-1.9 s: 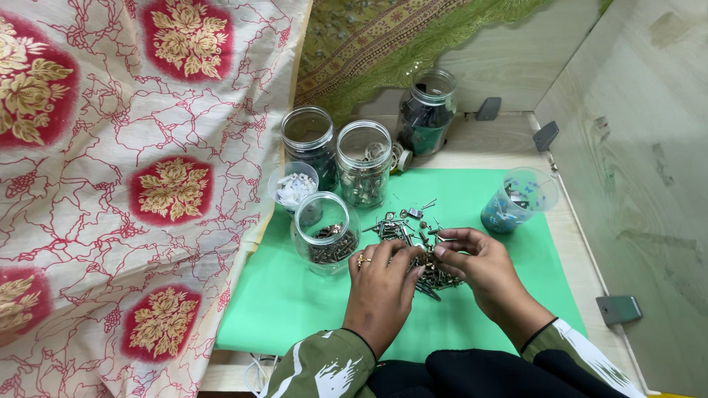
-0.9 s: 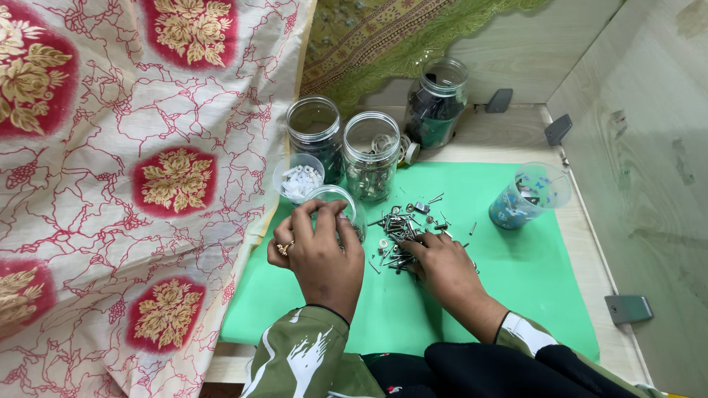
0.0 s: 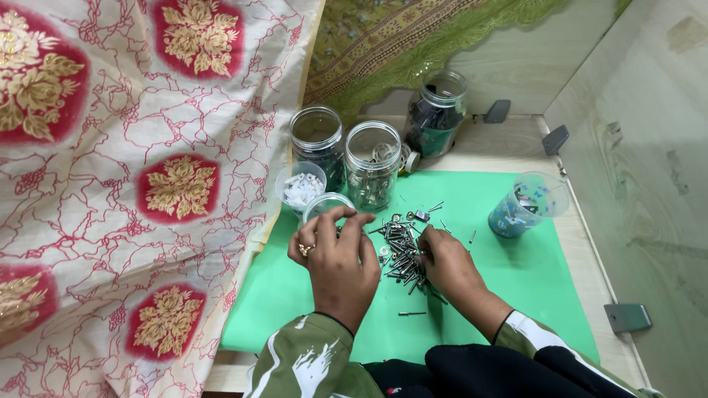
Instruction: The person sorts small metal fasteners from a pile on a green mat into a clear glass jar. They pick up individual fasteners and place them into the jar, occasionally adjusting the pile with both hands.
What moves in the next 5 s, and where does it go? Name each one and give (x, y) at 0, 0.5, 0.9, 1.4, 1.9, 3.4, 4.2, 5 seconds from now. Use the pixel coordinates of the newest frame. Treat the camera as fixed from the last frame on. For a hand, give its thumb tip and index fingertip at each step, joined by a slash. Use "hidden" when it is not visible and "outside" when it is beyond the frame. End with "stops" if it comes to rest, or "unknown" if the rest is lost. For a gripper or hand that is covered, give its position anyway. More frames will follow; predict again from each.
pile of small metal fasteners: (407, 252) (424, 261) stops
left hand: (364, 237)/(372, 218) (413, 257)/(430, 244) (411, 259)/(419, 252) (440, 234)/(443, 218) (431, 241)/(433, 232) (436, 264)/(430, 236) (390, 246)/(407, 215) (381, 243)/(397, 215)
right hand: (419, 259)/(426, 245) (453, 239)/(445, 243) (463, 243)/(456, 237) (454, 244)/(446, 236) (448, 236)/(437, 239) (440, 260)/(435, 237) (449, 249)/(457, 226) (435, 233)/(441, 216)

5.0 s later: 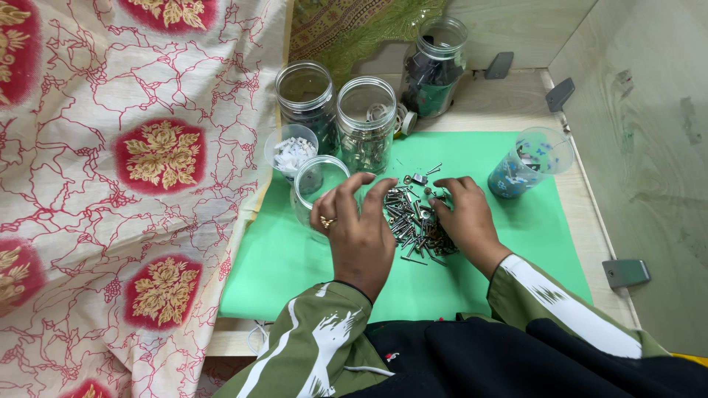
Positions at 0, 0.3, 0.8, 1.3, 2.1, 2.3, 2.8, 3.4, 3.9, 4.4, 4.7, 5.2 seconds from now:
pile of small metal fasteners: (416, 222) (416, 222) (416, 222) (416, 222) (416, 222) (416, 222) (416, 222) (416, 222) (416, 222) (421, 211) (413, 206) (409, 210)
few small metal screws: hidden (430, 196) (440, 195) (442, 220) (438, 218) (439, 217) (434, 222) hidden hidden hidden hidden hidden
left hand: (376, 212)/(392, 181) (387, 210)/(403, 184) (400, 219)/(415, 193) (439, 234)/(438, 216) (340, 208)/(348, 171) (365, 205)/(379, 177) (429, 223)/(432, 213) (377, 195)/(383, 172) (377, 213)/(398, 184) (408, 244)/(417, 233) (404, 243)/(405, 235) (401, 242)/(401, 239)
right hand: (432, 201)/(438, 182) (433, 197)/(429, 190) (447, 193)/(448, 188) (454, 223)/(452, 218) (452, 221)/(446, 214) (452, 221)/(444, 213) (443, 226)/(433, 214) (445, 220)/(438, 209) (452, 228)/(447, 219) (428, 220)/(428, 207) (404, 211)/(401, 197) (391, 207)/(394, 192)

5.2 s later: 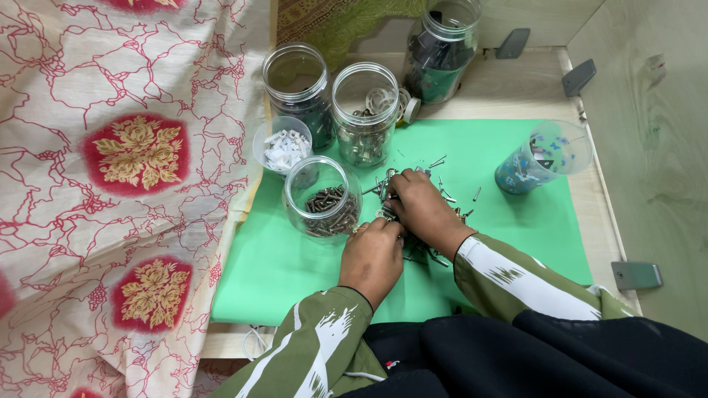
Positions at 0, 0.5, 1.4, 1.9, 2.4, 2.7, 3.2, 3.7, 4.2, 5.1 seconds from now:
short dark screw: hidden (403, 230) (377, 192) (326, 182) hidden hidden hidden hidden hidden hidden
small silver screw: hidden (422, 192) (444, 219) (440, 218) (431, 227) (432, 230) hidden hidden hidden hidden
small metal screw: hidden hidden hidden hidden hidden hidden (441, 208) (444, 200) (427, 230) hidden
left hand: (397, 242)/(398, 238) (405, 236)/(404, 229) (384, 203)/(378, 186) (333, 189)/(324, 170) (424, 224)/(427, 204) (430, 235)/(429, 224) (346, 211)/(355, 177) (351, 212)/(359, 179) (416, 255)/(426, 228) (355, 207)/(348, 182)
right hand: (389, 204)/(392, 188) (420, 201)/(428, 196) (447, 223)/(435, 217) (441, 223)/(429, 221) (428, 234)/(424, 221) (427, 238)/(445, 208) (441, 210)/(446, 204) (443, 202)/(450, 198) (433, 233)/(425, 237) (423, 216)/(433, 217)

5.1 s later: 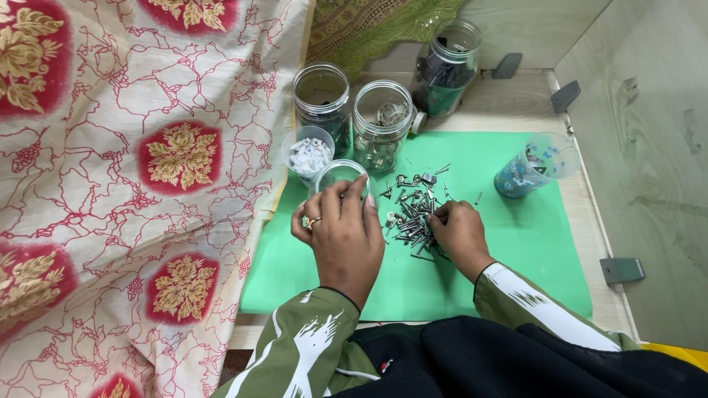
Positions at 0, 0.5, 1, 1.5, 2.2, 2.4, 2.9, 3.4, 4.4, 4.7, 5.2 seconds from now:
small metal screw: hidden hidden hidden hidden hidden hidden (433, 206) (430, 215) (362, 177) hidden hidden
left hand: (371, 204)/(364, 180) (399, 226)/(413, 204) (422, 237)/(437, 212) (365, 201)/(367, 172) (404, 221)/(410, 194) (401, 223)/(406, 194) (402, 229)/(410, 200) (415, 232)/(424, 206) (355, 206)/(364, 171) (347, 195)/(347, 169) (386, 216)/(395, 190)
right hand: (429, 217)/(439, 218) (438, 216)/(439, 219) (442, 224)/(428, 229) (427, 227)/(418, 205) (427, 230)/(422, 215) (430, 224)/(430, 219) (436, 217)/(435, 203) (443, 219)/(431, 218) (417, 228)/(424, 213) (414, 231)/(426, 221) (420, 232)/(422, 224)

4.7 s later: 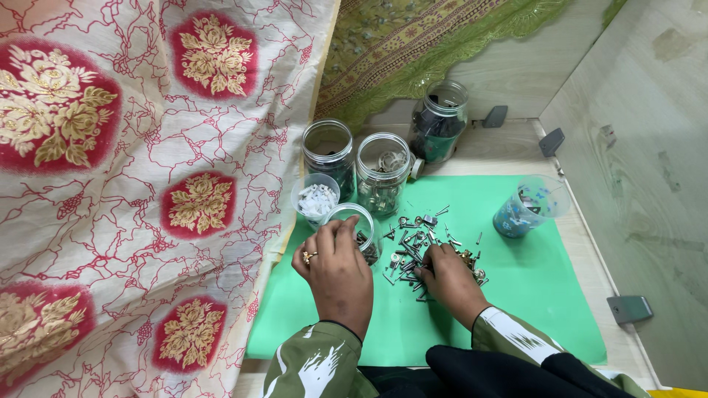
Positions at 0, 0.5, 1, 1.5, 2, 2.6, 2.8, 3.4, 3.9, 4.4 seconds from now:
pile of small metal fasteners: (420, 255) (427, 262) (427, 262) (427, 262) (427, 262) (427, 262) (427, 262) (420, 261) (427, 258) (434, 262)
small metal screw: hidden (424, 267) (436, 259) (431, 270) hidden hidden hidden hidden hidden hidden
left hand: (354, 239)/(354, 216) (391, 259)/(399, 234) (399, 265)/(410, 244) (428, 276)/(429, 260) (374, 249)/(381, 229) (394, 265)/(407, 243) (418, 276)/(422, 253) (365, 254)/(376, 229) (360, 252)/(365, 227) (378, 263)/(386, 239)
right hand: (417, 272)/(428, 262) (423, 273)/(424, 265) (436, 262)/(439, 258) (444, 275)/(432, 271) (445, 260)/(427, 270) (433, 275)/(419, 265) (434, 277)/(422, 256) (412, 286)/(412, 258) (426, 283)/(408, 267) (417, 269)/(425, 260)

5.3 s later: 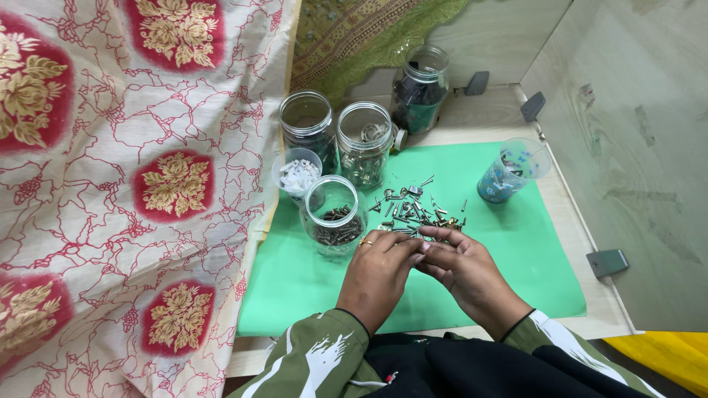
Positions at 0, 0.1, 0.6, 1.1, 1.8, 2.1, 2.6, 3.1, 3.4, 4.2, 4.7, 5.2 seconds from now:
dark round-headed screw: (425, 241) (421, 243) (359, 207) hidden hidden hidden hidden hidden hidden hidden hidden hidden
small brass fitting: (451, 222) (451, 222) (454, 225) (452, 226) (434, 205) stops
small metal screw: hidden hidden hidden hidden hidden hidden (450, 234) (457, 228) (435, 236) (361, 212) (333, 209) hidden
left hand: (415, 258)/(421, 244) (415, 258)/(417, 246) (354, 216)/(348, 202) (365, 218)/(353, 202) (375, 228)/(367, 210) (379, 235)/(373, 213) (382, 239)/(376, 217) (392, 248)/(393, 227) (418, 254)/(419, 230) (369, 217)/(357, 215) (337, 214)/(328, 206) (355, 216)/(348, 195)
right hand: (429, 244)/(422, 231) (428, 246)/(422, 234) (463, 232)/(465, 228) (449, 240)/(457, 220) (469, 227)/(479, 218) (441, 245)/(450, 225) (454, 237)/(452, 232) (463, 230)/(465, 224) (452, 235)/(441, 226) (438, 228)/(448, 217) (432, 228)/(443, 224) (434, 229)/(441, 222)

